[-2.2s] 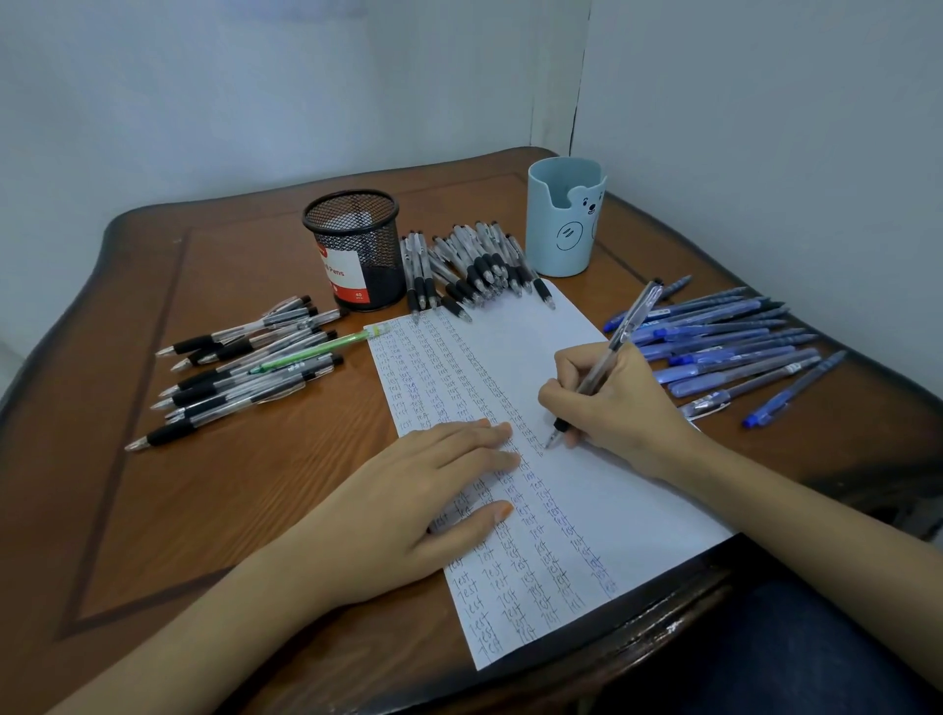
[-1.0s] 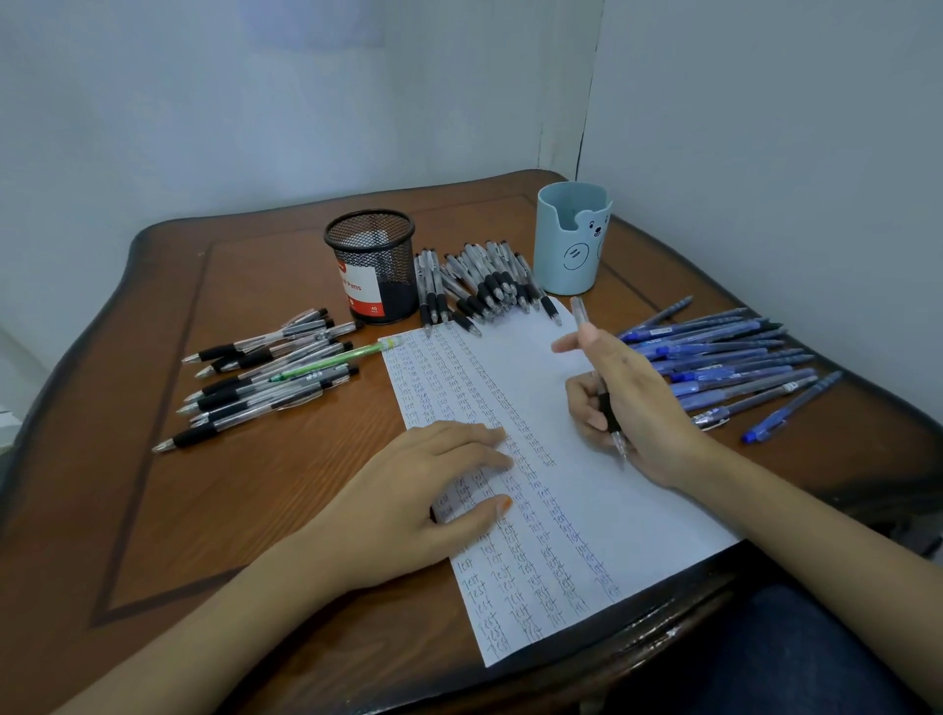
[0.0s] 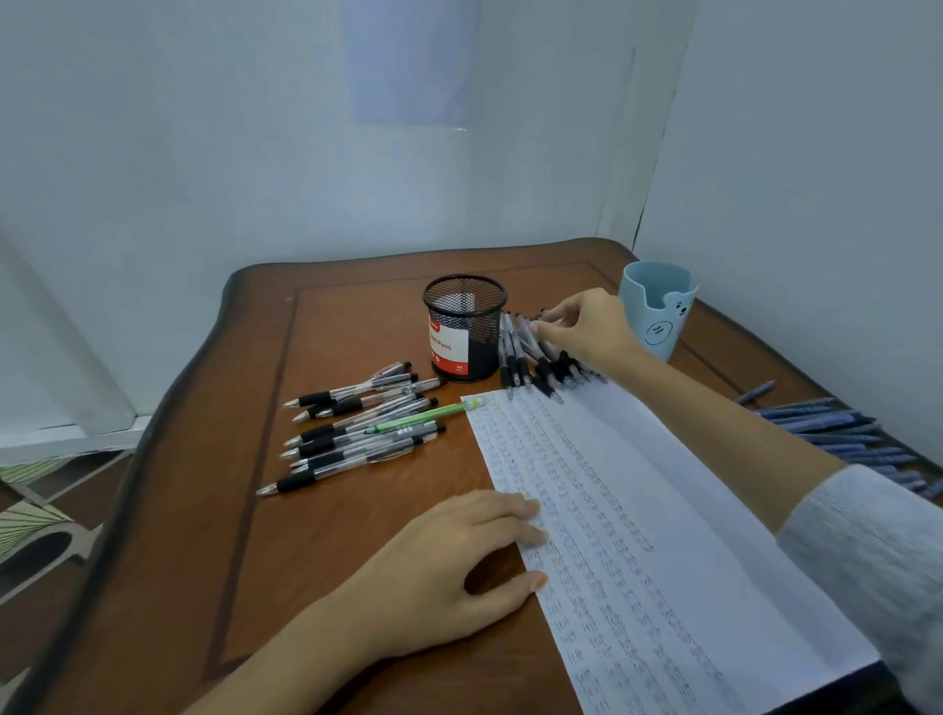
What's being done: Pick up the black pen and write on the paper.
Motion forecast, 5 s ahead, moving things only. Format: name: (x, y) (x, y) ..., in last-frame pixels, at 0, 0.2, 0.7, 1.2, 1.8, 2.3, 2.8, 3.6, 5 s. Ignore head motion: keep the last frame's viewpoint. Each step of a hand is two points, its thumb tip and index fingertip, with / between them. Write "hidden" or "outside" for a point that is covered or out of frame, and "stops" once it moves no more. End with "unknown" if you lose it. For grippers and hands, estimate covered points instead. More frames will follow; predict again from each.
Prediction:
green pen: (427, 416) (427, 416) (434, 399) (665, 410) (713, 469) (699, 476) (692, 477) (674, 472) hidden
white sheet of paper with writing: (641, 553) (641, 553) (641, 553) (641, 553) (641, 553) (643, 547) (643, 543) (631, 538) (623, 520)
right hand: (530, 321)/(541, 322) (507, 348)/(508, 351) (460, 398)/(458, 397) (636, 369)/(633, 412) (636, 470)/(684, 511) (643, 487)/(677, 519) (641, 496)/(684, 519) (620, 474)/(656, 511) outside

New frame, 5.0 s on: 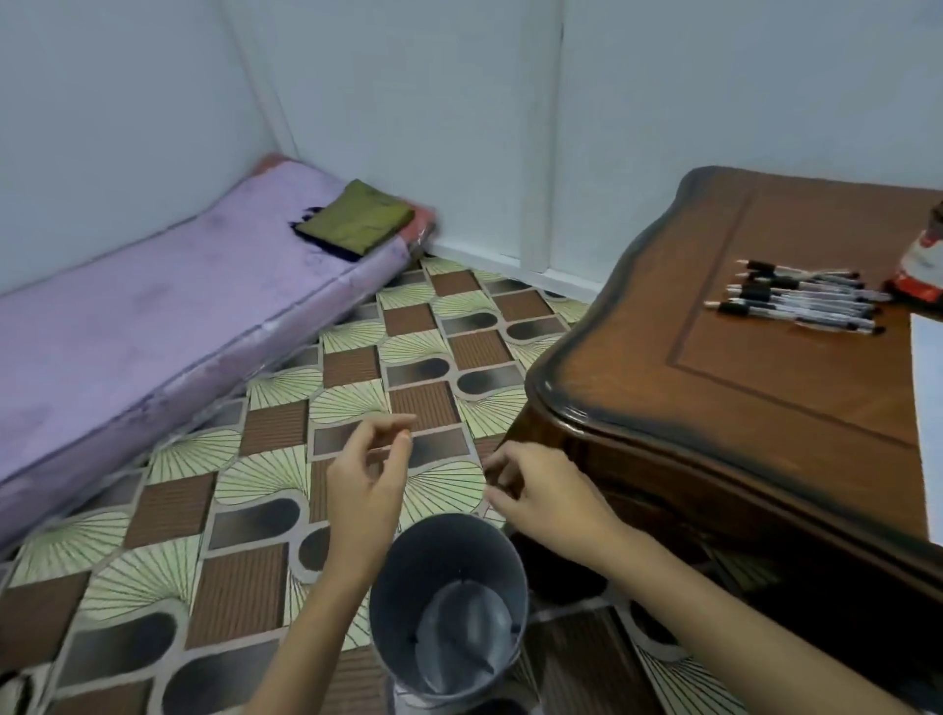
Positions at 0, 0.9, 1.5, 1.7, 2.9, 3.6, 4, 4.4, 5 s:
clear pen with black grip: (796, 317) (789, 322) outside outside outside outside outside stops
left hand: (405, 435)/(417, 425) (780, 299)/(796, 294) (872, 311)/(899, 305) outside outside stops
right hand: (481, 483)/(481, 458) (832, 328)/(831, 316) outside outside outside outside outside outside outside

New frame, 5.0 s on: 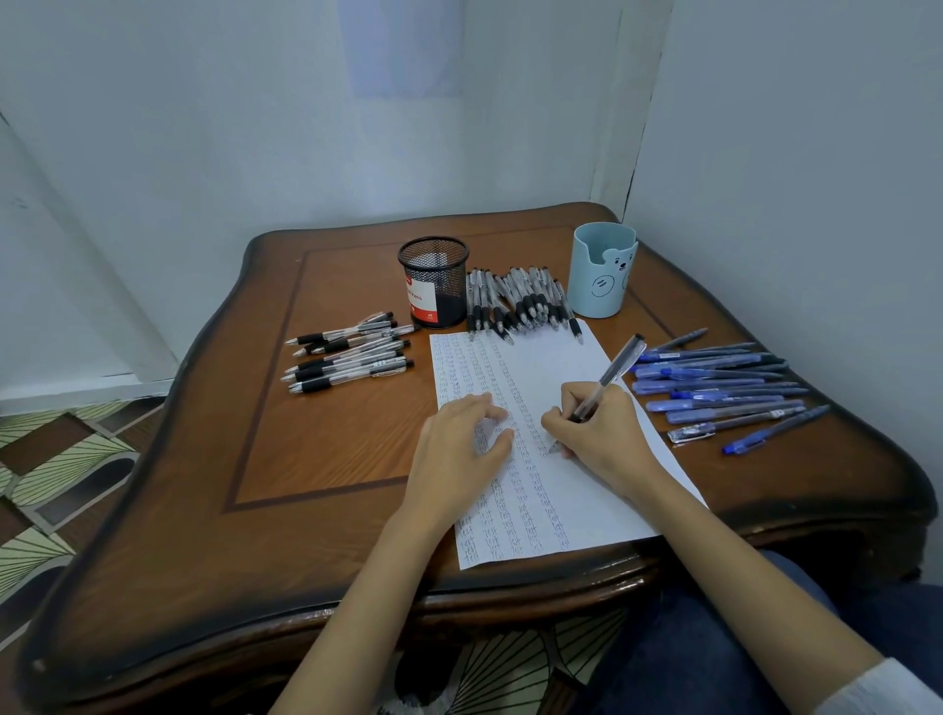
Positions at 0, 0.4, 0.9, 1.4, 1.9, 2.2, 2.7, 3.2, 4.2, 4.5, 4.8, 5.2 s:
clear pen with black grip: (597, 395) (593, 385) (560, 395) (545, 336) (510, 294) hidden hidden hidden hidden hidden hidden hidden
clear pen with black grip: (364, 339) (364, 339) (364, 339) (364, 339) (364, 339) (364, 339) (371, 333) (471, 289) (582, 369) (618, 382) (592, 397) (590, 402)
left hand: (508, 425)/(508, 403) (501, 417)/(503, 397) (467, 410)/(477, 392) (457, 386)/(461, 371) (457, 388)/(459, 365) (457, 390)/(459, 366) (458, 386)/(458, 364) (456, 389)/(455, 371) (465, 448)/(465, 412) (471, 463)/(470, 420) stops
right hand: (547, 412)/(566, 427) (579, 353)/(562, 372) (546, 361)/(532, 365) (537, 318)/(534, 320) (496, 266)/(499, 264) (428, 323)/(421, 313) (412, 325)/(412, 320) (494, 258)/(494, 258) (549, 351)/(534, 372) (564, 367)/(573, 391) (542, 402)/(572, 431) (550, 414)/(573, 430)

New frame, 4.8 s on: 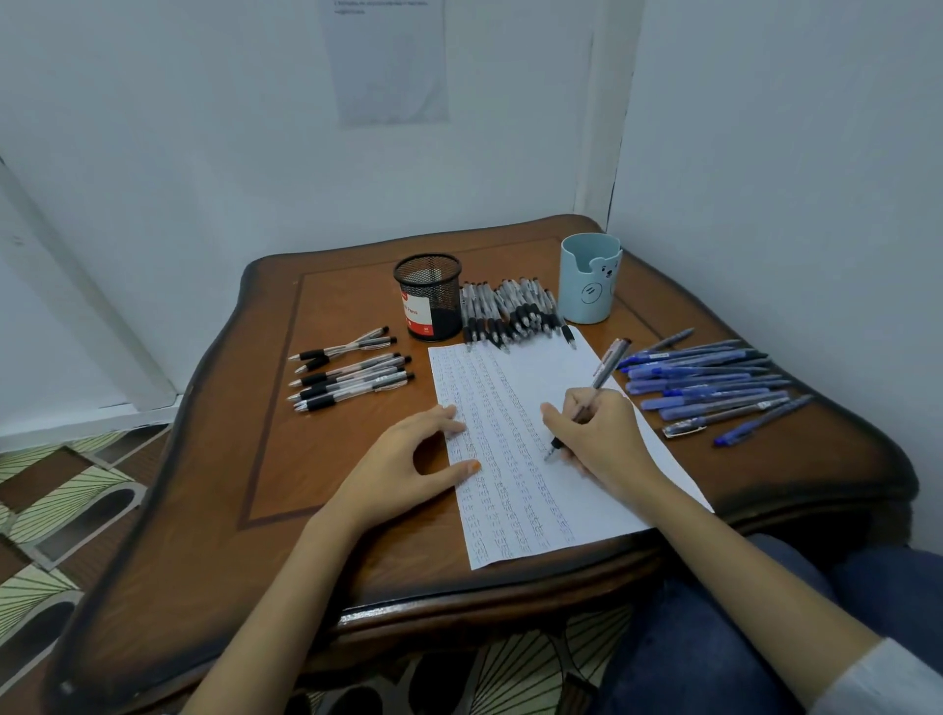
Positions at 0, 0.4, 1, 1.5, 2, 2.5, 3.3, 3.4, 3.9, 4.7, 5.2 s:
clear pen with black grip: (588, 398) (586, 403) (590, 401) (597, 399) (598, 397) (597, 399) (541, 340) (527, 310) hidden hidden hidden
clear pen with black grip: (355, 392) (355, 392) (355, 392) (355, 392) (355, 392) (355, 392) (355, 392) (355, 392) (355, 392) (359, 393) (499, 357)
left hand: (476, 468)/(471, 427) (476, 467)/(470, 426) (477, 468)/(471, 426) (476, 467)/(471, 426) (477, 467)/(470, 426) (479, 467)/(471, 425) (467, 434)/(465, 401) (467, 431)/(466, 400) (468, 429)/(466, 400) (391, 454)/(390, 418) (406, 455)/(410, 424)
right hand: (541, 406)/(570, 432) (549, 417)/(571, 431) (553, 420)/(577, 428) (555, 418)/(575, 428) (559, 409)/(577, 428) (587, 365)/(564, 369) (522, 316)/(530, 296) (511, 303)/(521, 283) (493, 304)/(490, 300) (403, 383)/(406, 377) (522, 300)/(512, 308)

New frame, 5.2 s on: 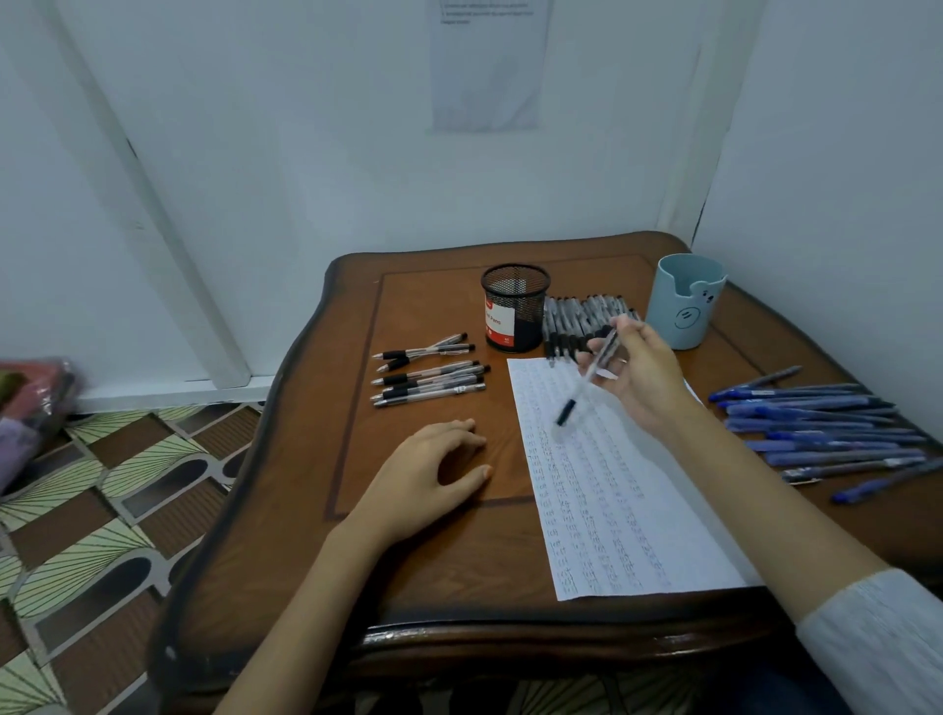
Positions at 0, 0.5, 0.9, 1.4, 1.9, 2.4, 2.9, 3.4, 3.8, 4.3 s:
clear pen with black grip: (589, 377) (723, 418) (689, 425) (716, 439) (708, 444) (703, 447) (703, 449) (707, 449) (714, 445) (740, 434)
left hand: (488, 468)/(491, 436) (563, 477)/(559, 443) stops
right hand: (618, 320)/(607, 327) (700, 355)/(675, 340) (668, 397)/(660, 419) (629, 430)/(666, 454) (646, 435)/(678, 472) (648, 458)/(673, 473) (652, 459)/(681, 477) (652, 460)/(678, 475) (654, 455)/(680, 470) (683, 406)/(679, 437)

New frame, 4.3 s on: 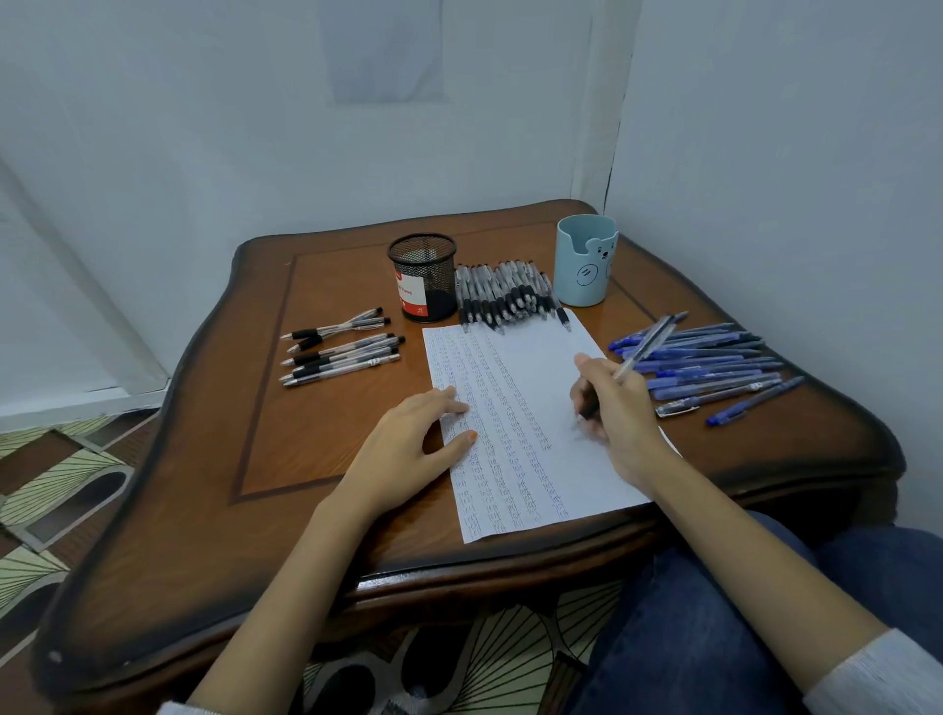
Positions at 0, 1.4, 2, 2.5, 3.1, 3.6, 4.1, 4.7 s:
clear pen with black grip: (622, 372) (513, 278) hidden hidden hidden hidden hidden hidden
slim white pen: (343, 372) (343, 372) (343, 372) (343, 372) (396, 362) (505, 365) (609, 381) (591, 387)
left hand: (472, 435)/(472, 404) (463, 377)/(463, 356) (451, 374)/(450, 360) (369, 413)/(371, 386) (359, 391)/(351, 355) (474, 384)/(485, 392) (489, 402)/(488, 382) (486, 418)/(481, 390)
right hand: (577, 354)/(574, 382) (499, 263)/(506, 260) (499, 294)/(489, 292) (398, 345)/(395, 342) (437, 339)/(436, 342) (521, 335)/(551, 353) (570, 368)/(550, 367) (553, 403)/(571, 424)

